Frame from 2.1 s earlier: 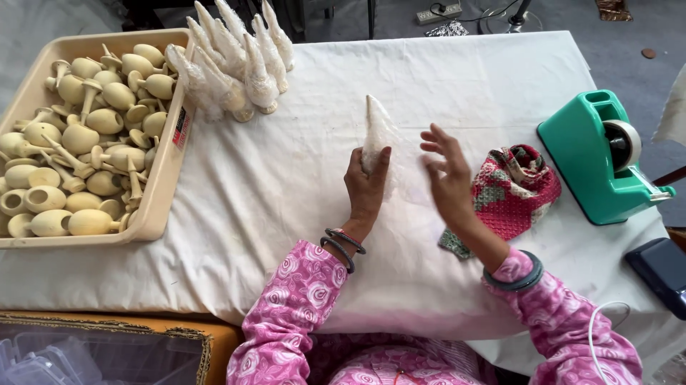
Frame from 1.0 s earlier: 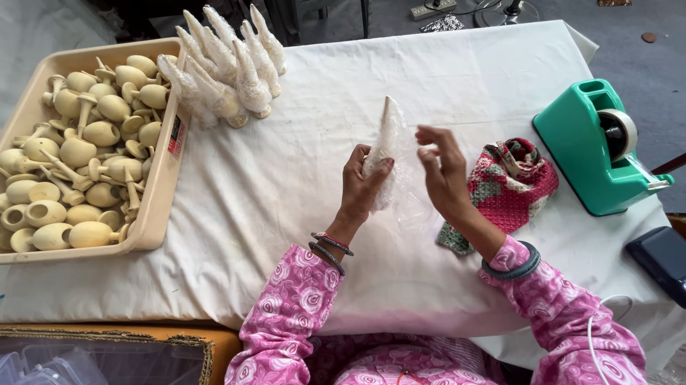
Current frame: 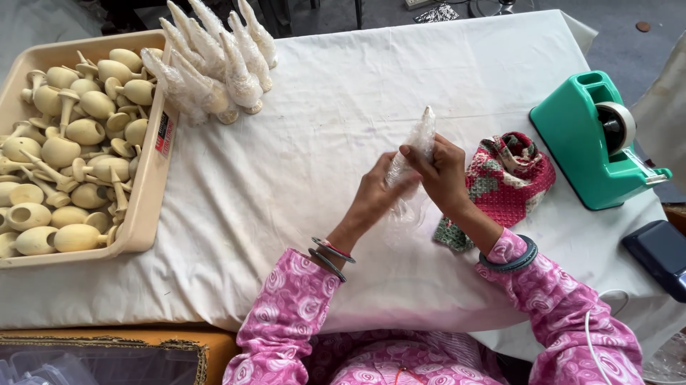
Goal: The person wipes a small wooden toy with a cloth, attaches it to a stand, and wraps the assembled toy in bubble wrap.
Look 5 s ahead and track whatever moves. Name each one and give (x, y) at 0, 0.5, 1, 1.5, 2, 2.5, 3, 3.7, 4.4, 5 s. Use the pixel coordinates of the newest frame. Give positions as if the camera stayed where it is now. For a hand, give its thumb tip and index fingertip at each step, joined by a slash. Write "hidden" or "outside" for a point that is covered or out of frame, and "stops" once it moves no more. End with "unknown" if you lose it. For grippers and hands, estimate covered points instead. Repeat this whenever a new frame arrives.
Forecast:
bubble-wrapped wooden toy: (412, 156) (414, 167) (349, 140) (365, 146) (358, 137) (385, 150) (389, 153) (429, 138) (425, 143) (416, 148)
left hand: (412, 168)/(406, 158) (416, 183)/(422, 166) (364, 144)/(356, 146) (371, 144)/(372, 143) (378, 146)/(364, 146) (389, 161)/(384, 158) (352, 151)/(383, 140) (398, 176)/(402, 161) (412, 183)/(411, 179) (416, 176)/(406, 140)
right hand: (405, 147)/(409, 155) (413, 154)/(415, 162) (370, 202)/(382, 153) (402, 169)/(388, 167) (393, 163)/(413, 129) (406, 139)/(414, 162) (411, 141)/(405, 154) (442, 134)/(422, 130) (441, 134)/(422, 132) (435, 135)/(417, 135)

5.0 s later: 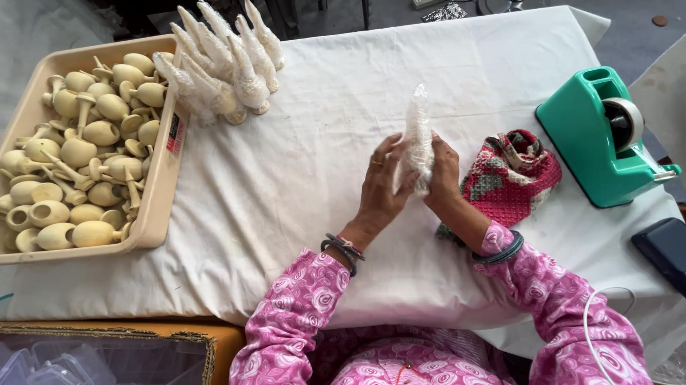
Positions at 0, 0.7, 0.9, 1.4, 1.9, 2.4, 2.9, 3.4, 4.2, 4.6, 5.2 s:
bubble-wrapped wooden toy: (418, 144) (388, 147) (385, 148) (389, 149) (400, 154) (403, 162) (344, 142) (353, 145) (371, 153) (378, 141) (387, 141)
left hand: (418, 172)/(407, 136) (403, 159)/(395, 152) (396, 159)/(394, 147) (402, 166)/(388, 150) (409, 171)/(392, 146) (409, 176)/(406, 154) (357, 143)/(348, 135) (364, 147)/(357, 141) (365, 153)/(381, 138) (389, 155)/(382, 140) (406, 169)/(386, 144)
right hand: (437, 132)/(419, 132) (410, 145)/(405, 152) (403, 149)/(408, 159) (414, 145)/(420, 131) (416, 140)/(418, 138) (414, 143)/(400, 139) (373, 198)/(386, 172) (392, 175)/(388, 171) (385, 183)/(390, 150) (393, 173)/(386, 155) (403, 155)/(408, 141)

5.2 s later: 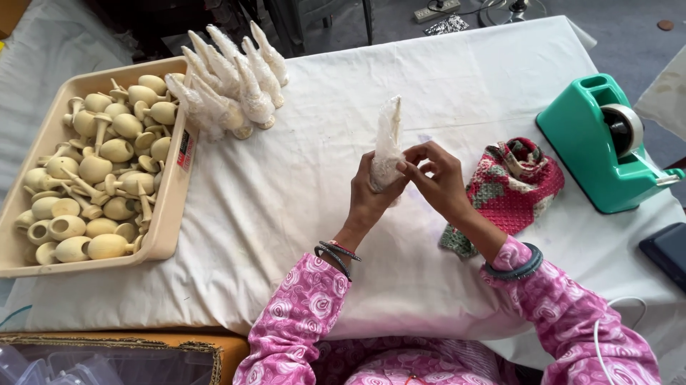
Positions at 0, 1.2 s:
bubble-wrapped wooden toy: (387, 151) (400, 164)
right hand: (402, 164)/(407, 151) (418, 150)/(426, 156)

